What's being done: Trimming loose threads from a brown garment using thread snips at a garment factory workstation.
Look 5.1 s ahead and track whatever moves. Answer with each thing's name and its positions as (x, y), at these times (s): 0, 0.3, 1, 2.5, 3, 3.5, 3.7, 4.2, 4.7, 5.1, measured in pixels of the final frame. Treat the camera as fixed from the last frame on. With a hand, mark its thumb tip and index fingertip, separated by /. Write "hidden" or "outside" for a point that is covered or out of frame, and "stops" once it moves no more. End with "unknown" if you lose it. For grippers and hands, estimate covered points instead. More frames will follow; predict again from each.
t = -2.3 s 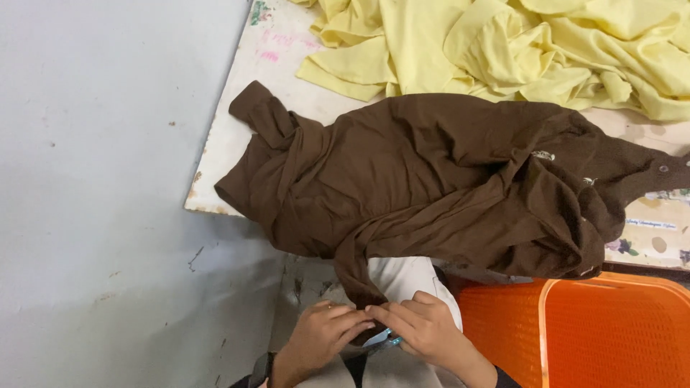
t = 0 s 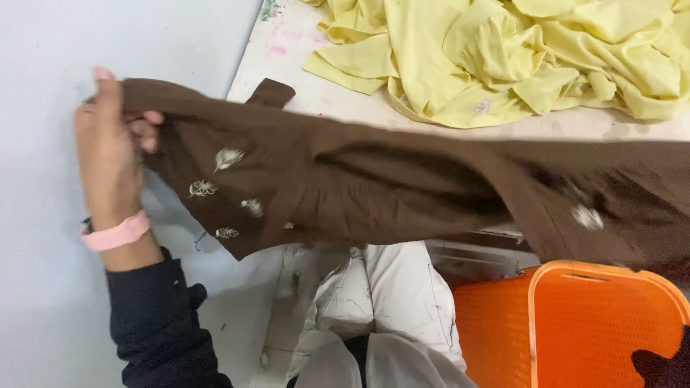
brown embroidered shirt: (399, 183) (399, 184) (400, 193) (410, 183) (389, 181) (380, 184) stops
teal thread snips: hidden (645, 186) (470, 249) (466, 238) (426, 236) (423, 240) (407, 259) (431, 267) (412, 243) (413, 243)
left hand: (101, 69)/(143, 101) (262, 132)/(239, 106) (332, 146)/(350, 147) (387, 204)/(384, 164) (385, 218)/(392, 182) (381, 225)/(391, 186) (388, 230)/(400, 191) (380, 218)/(385, 177) (390, 228)/(401, 188) (391, 227)/(400, 187)

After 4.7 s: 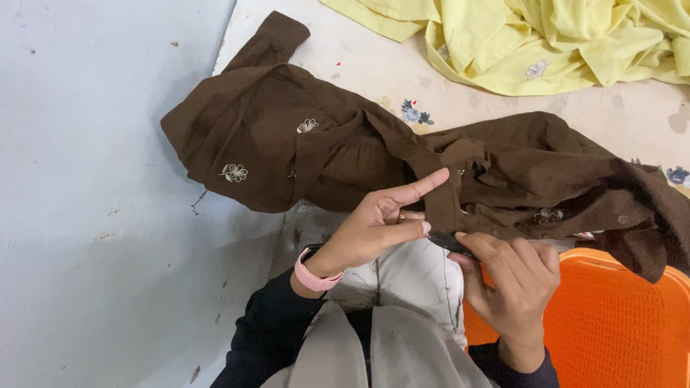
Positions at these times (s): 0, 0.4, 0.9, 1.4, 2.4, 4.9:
brown embroidered shirt: (420, 170) (422, 170) (422, 166) (410, 167) (387, 166) (437, 14)
teal thread snips: (453, 245) (454, 244) (456, 241) (458, 234) (404, 229) hidden
left hand: (431, 227)/(447, 176) (431, 225)/(445, 173) (427, 222)/(443, 167) (403, 212)/(414, 156) (369, 205)/(381, 152) outside
right hand: (458, 245)/(464, 237) (461, 243)/(463, 239) (463, 235)/(465, 238) (454, 231)/(462, 228) (399, 227)/(406, 226) unknown

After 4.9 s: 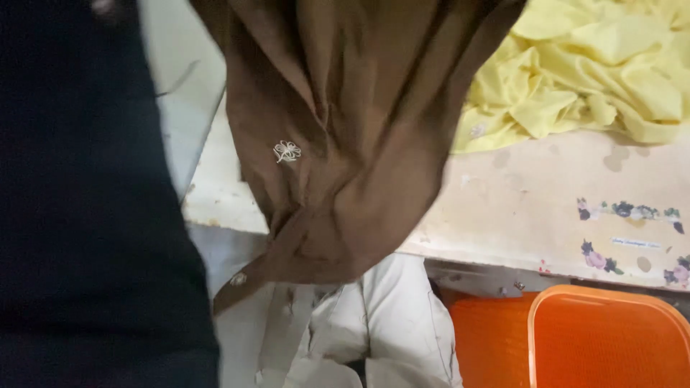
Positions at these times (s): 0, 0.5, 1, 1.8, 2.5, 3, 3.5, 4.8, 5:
brown embroidered shirt: (356, 119) (432, 172) (429, 174) (427, 177) (426, 176) (422, 176) (424, 177) (412, 179) (414, 180)
teal thread snips: hidden hidden (617, 299) (434, 255) (437, 261) (434, 263) (433, 265) (408, 262) (398, 258)
left hand: (284, 43)/(261, 2) (299, 191)/(292, 150) (304, 218)/(298, 206) (389, 257)/(388, 231) (364, 242)/(353, 234) (357, 244)/(349, 234) (359, 242)/(350, 230) (341, 234)/(334, 207) (345, 240)/(336, 211)

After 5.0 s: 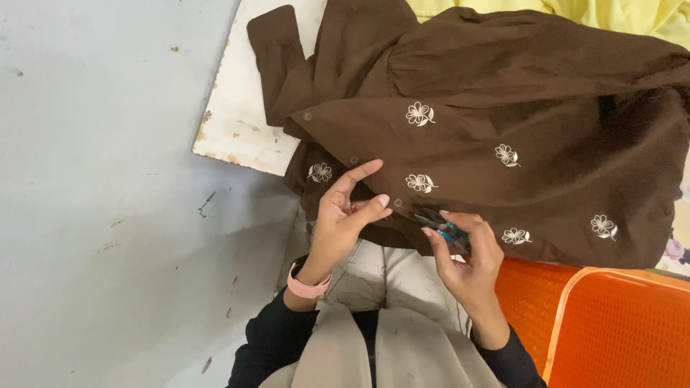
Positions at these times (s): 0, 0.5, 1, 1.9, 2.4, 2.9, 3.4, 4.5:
brown embroidered shirt: (485, 135) (483, 137) (477, 134) (474, 136) (461, 129) (458, 136) (456, 135) (465, 135)
teal thread snips: (445, 227) (418, 219) (489, 223) (420, 219) (510, 223) (465, 261) (446, 258) (440, 254)
left hand: (385, 201)/(376, 164) (393, 207)/(387, 171) (332, 150)/(321, 119) (383, 210)/(377, 179) (353, 167)/(341, 136) (360, 160)/(346, 126) (359, 160)/(345, 124) (356, 164)/(344, 129)
right hand: (427, 229)/(444, 218) (416, 223)/(422, 216) (469, 216)/(496, 205) (406, 221)/(418, 212) (495, 213)/(518, 205) (447, 255)/(466, 249) (442, 252)/(450, 251) (437, 242)/(450, 250)

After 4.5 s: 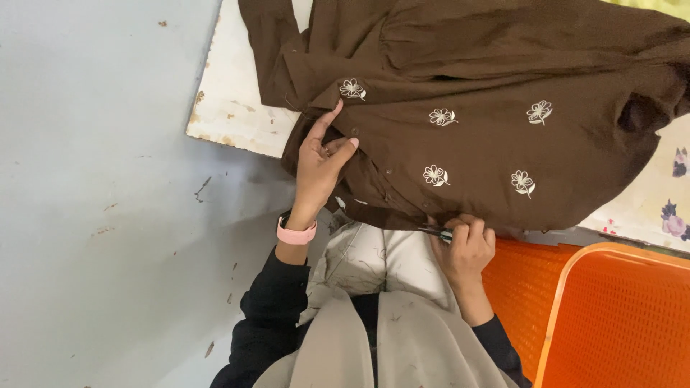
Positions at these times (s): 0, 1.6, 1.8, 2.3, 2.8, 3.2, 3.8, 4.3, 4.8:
brown embroidered shirt: (466, 108) hidden (457, 164) (463, 157) (461, 160) (462, 158) (451, 159) (439, 154) (428, 150)
teal thread snips: (440, 233) hidden outside (501, 244) (501, 248) (481, 241) (469, 224) (444, 174) (425, 188)
left hand: (353, 141)/(341, 105) (372, 52)/(352, 3) (428, 151)/(427, 127) (448, 234)/(444, 228) (458, 226)/(455, 218) (461, 222)/(453, 214) (359, 212)/(355, 192) (392, 168)/(390, 166) (375, 156)/(373, 151)

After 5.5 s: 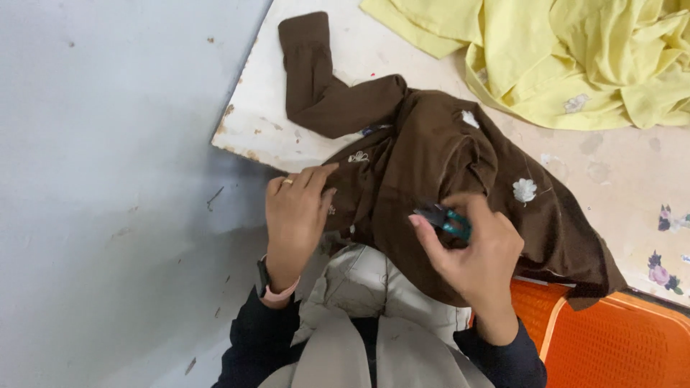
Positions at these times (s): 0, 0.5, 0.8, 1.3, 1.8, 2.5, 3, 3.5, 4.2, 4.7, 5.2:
brown embroidered shirt: (458, 189) (455, 191) (458, 193) (458, 196) (456, 201) (455, 207) (449, 220) (451, 233) (453, 255) (438, 258) (430, 252)
teal thread snips: (447, 221) (467, 222) (477, 230) (476, 230) (461, 257) (460, 256) (422, 307) (550, 253) (524, 259) (536, 296) (497, 254)
left hand: (345, 186)/(343, 176) (368, 190)/(371, 196) (315, 162)/(329, 165) (432, 212)/(430, 209) (333, 141)/(334, 143) (409, 234)/(407, 240) (321, 149)/(297, 135) (439, 186)/(435, 174) (436, 244)/(448, 233) (433, 231)/(456, 233) (420, 228)/(441, 231)
right hand: (416, 220)/(443, 208) (435, 208)/(454, 228) (453, 213)/(462, 231) (456, 225)/(457, 220) (432, 252)/(450, 261) (430, 253)/(442, 260) (406, 319)/(423, 308) (516, 237)/(539, 210) (489, 243)/(503, 235) (514, 316)/(528, 279) (488, 252)/(500, 243)

